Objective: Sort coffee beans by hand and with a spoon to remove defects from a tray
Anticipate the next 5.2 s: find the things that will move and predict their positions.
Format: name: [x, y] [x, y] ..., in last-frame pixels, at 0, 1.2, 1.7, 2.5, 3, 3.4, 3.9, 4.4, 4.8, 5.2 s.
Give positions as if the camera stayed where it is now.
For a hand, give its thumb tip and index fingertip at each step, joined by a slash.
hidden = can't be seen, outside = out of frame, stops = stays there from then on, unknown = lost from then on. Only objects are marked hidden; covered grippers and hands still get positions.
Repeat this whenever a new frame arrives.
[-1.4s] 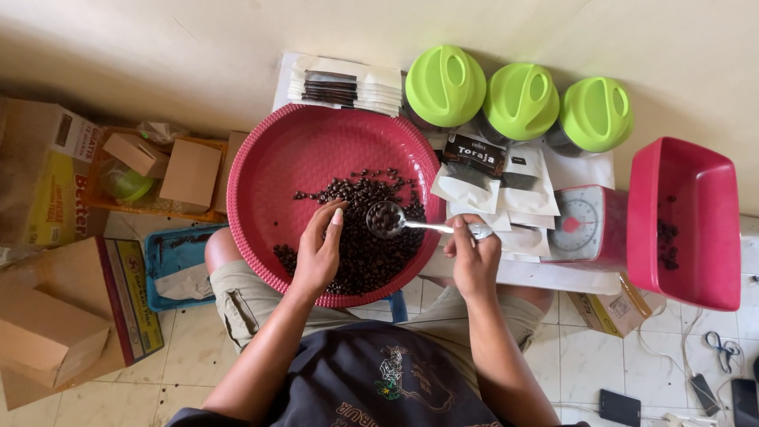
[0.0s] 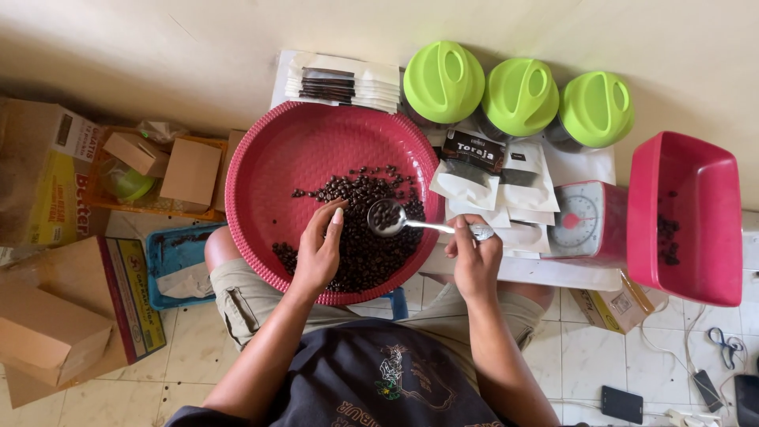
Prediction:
metal spoon: [415, 223] [435, 218] [626, 221] [668, 219] [432, 204] [386, 247] [407, 231] [413, 225] [419, 219] [411, 227]
left hand: [340, 212]/[350, 201] [345, 210]/[353, 199] [369, 210]/[375, 199] [344, 209]/[348, 198] [332, 218]/[319, 205] [362, 221]/[350, 198] [327, 208]/[326, 187] [327, 207]/[330, 189] [328, 209]/[331, 192] [330, 209]/[335, 194]
right hand: [459, 219]/[445, 229] [481, 217]/[466, 224] [688, 265]/[676, 263] [687, 272]/[686, 262] [446, 218]/[439, 215] [403, 245]/[393, 253] [434, 228]/[424, 235] [448, 223]/[436, 228] [459, 220]/[447, 225] [448, 221]/[437, 228]

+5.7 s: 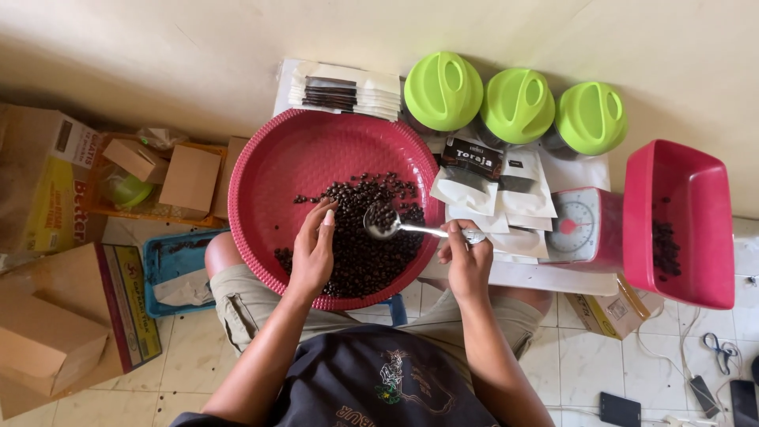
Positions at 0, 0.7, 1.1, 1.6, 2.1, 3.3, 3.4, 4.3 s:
metal spoon: [413, 228] [429, 219] [415, 227] [415, 227] [418, 225] [422, 223] [417, 229] [415, 226]
right hand: [451, 223]/[440, 230] [467, 219]/[455, 225] [455, 221]/[443, 228] [455, 222]/[443, 229] [458, 220]/[447, 228] [462, 223]/[450, 230] [459, 222]/[445, 229] [455, 223]/[444, 231]

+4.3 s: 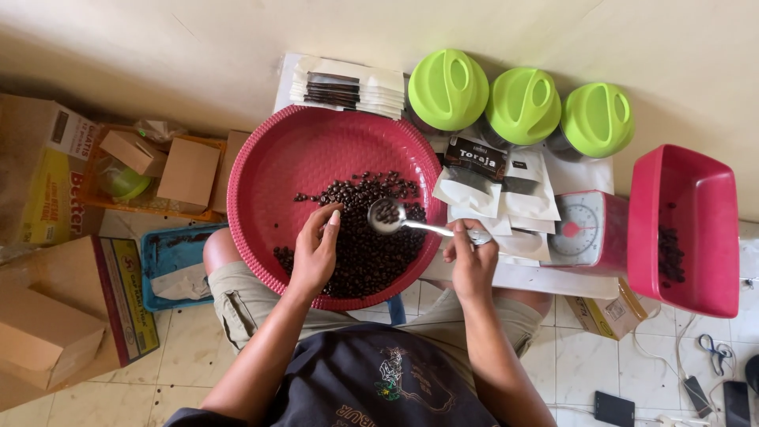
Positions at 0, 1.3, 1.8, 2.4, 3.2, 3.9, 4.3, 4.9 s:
metal spoon: [416, 224] [412, 226] [396, 237] [442, 213] [747, 258] [467, 204] [414, 225] [416, 228]
left hand: [334, 217]/[343, 205] [338, 217]/[346, 206] [361, 227]/[361, 208] [360, 222]/[359, 205] [375, 218]/[376, 205] [326, 213]/[321, 202] [358, 230]/[335, 210] [339, 223]/[330, 202]
right hand: [457, 222]/[445, 230] [457, 223]/[443, 230] [435, 230]/[424, 238] [494, 217]/[480, 222] outside [495, 226]/[486, 220] [435, 237]/[428, 238] [452, 229]/[440, 234]

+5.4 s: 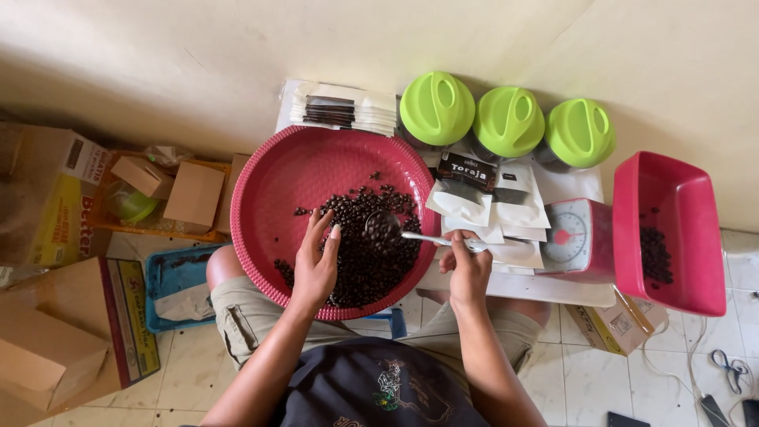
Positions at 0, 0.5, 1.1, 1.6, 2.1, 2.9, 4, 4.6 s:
left hand: [338, 232]/[332, 210] [340, 231]/[334, 212] [342, 230]/[337, 211] [340, 230]/[340, 214] [341, 229]/[345, 218] stops

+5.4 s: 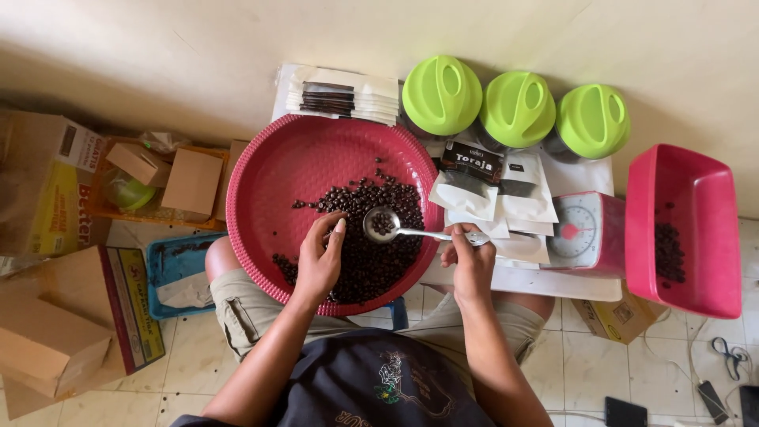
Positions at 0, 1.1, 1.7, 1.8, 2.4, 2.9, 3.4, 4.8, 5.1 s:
metal spoon: [413, 231] [415, 228] [413, 229] [419, 225] [659, 241] [715, 238] [427, 223] [419, 228] [416, 228]
left hand: [341, 224]/[347, 215] [339, 226]/[346, 215] [338, 224]/[345, 213] [339, 223]/[346, 213] [351, 223]/[356, 211] [349, 223]/[354, 211] [348, 233]/[332, 212] [326, 220]/[327, 198] [328, 222]/[329, 200]
right hand: [457, 227]/[446, 233] [458, 228]/[447, 232] [456, 226]/[445, 233] [463, 227]/[452, 232] [701, 290]/[709, 290] [739, 294]/[734, 284] [445, 235]/[437, 233] [459, 231]/[446, 236] [454, 229]/[442, 237]

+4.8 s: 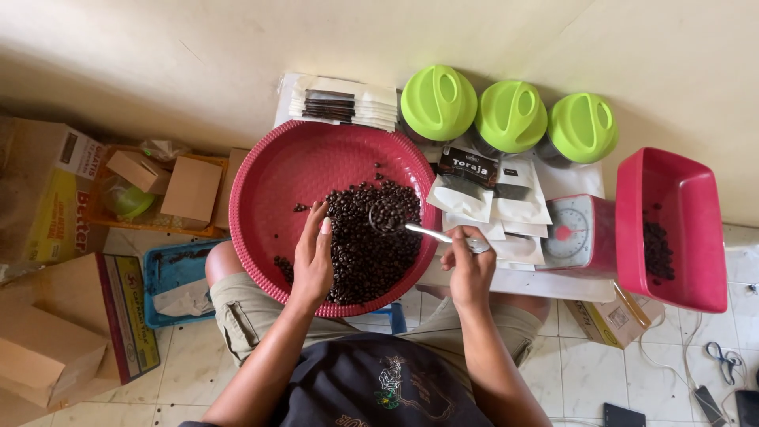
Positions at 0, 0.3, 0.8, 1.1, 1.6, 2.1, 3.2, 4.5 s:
metal spoon: [417, 229] [415, 229] [417, 228] [411, 234] [415, 231] [413, 233] [428, 229] [655, 222]
left hand: [327, 221]/[328, 200] [329, 223]/[330, 202] [331, 224]/[331, 203] [332, 224]/[332, 205] [330, 224]/[332, 204] [331, 224]/[332, 205] [335, 224]/[338, 204] [338, 225]/[341, 208]
right hand: [457, 231]/[444, 237] [452, 229]/[441, 237] [459, 229]/[448, 235] [455, 230]/[444, 238] [458, 230]/[446, 237] [456, 228]/[444, 236] [475, 230]/[463, 237] [678, 270]/[674, 261]

